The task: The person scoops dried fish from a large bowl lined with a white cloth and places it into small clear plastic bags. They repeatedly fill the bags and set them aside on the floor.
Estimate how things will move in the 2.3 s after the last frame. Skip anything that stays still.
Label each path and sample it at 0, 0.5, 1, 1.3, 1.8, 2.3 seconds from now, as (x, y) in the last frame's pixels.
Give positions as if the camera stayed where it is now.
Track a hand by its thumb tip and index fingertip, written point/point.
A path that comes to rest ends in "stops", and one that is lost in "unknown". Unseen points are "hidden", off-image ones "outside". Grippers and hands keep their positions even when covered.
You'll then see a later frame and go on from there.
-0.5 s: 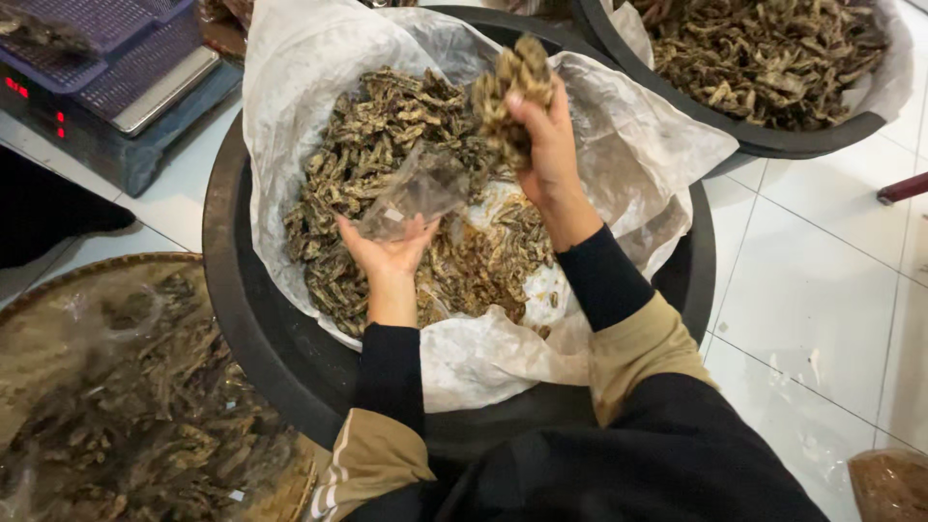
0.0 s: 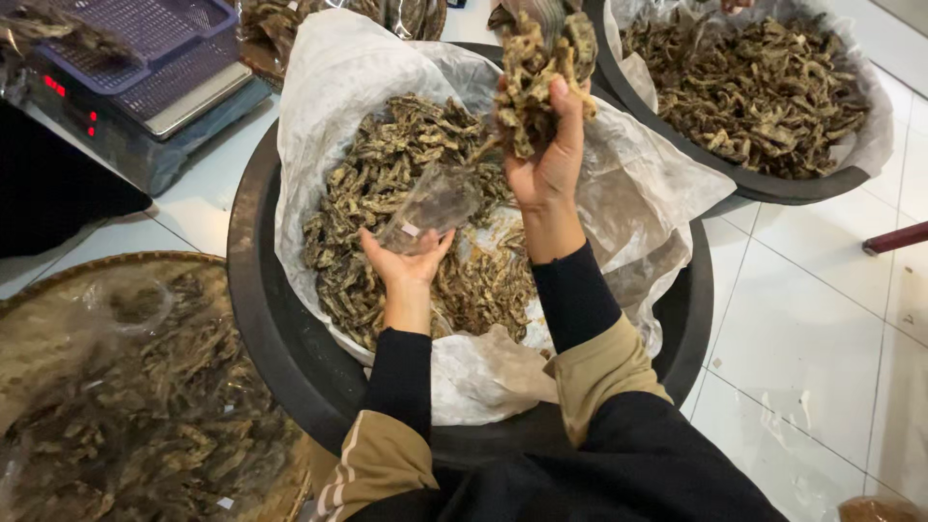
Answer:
handful of dried fish: (539, 80) (464, 135) (475, 169) (460, 187) (459, 171) hidden
left hand: (362, 230)/(405, 227) (361, 236)/(402, 223) (367, 225)/(402, 210) (365, 228)/(400, 201) (367, 224)/(402, 198) (352, 228)/(391, 191)
right hand: (557, 91)/(544, 63) (459, 172)/(478, 130) (471, 196)/(483, 153) (472, 205)/(474, 165) (466, 204)/(462, 175) (457, 252)/(459, 233)

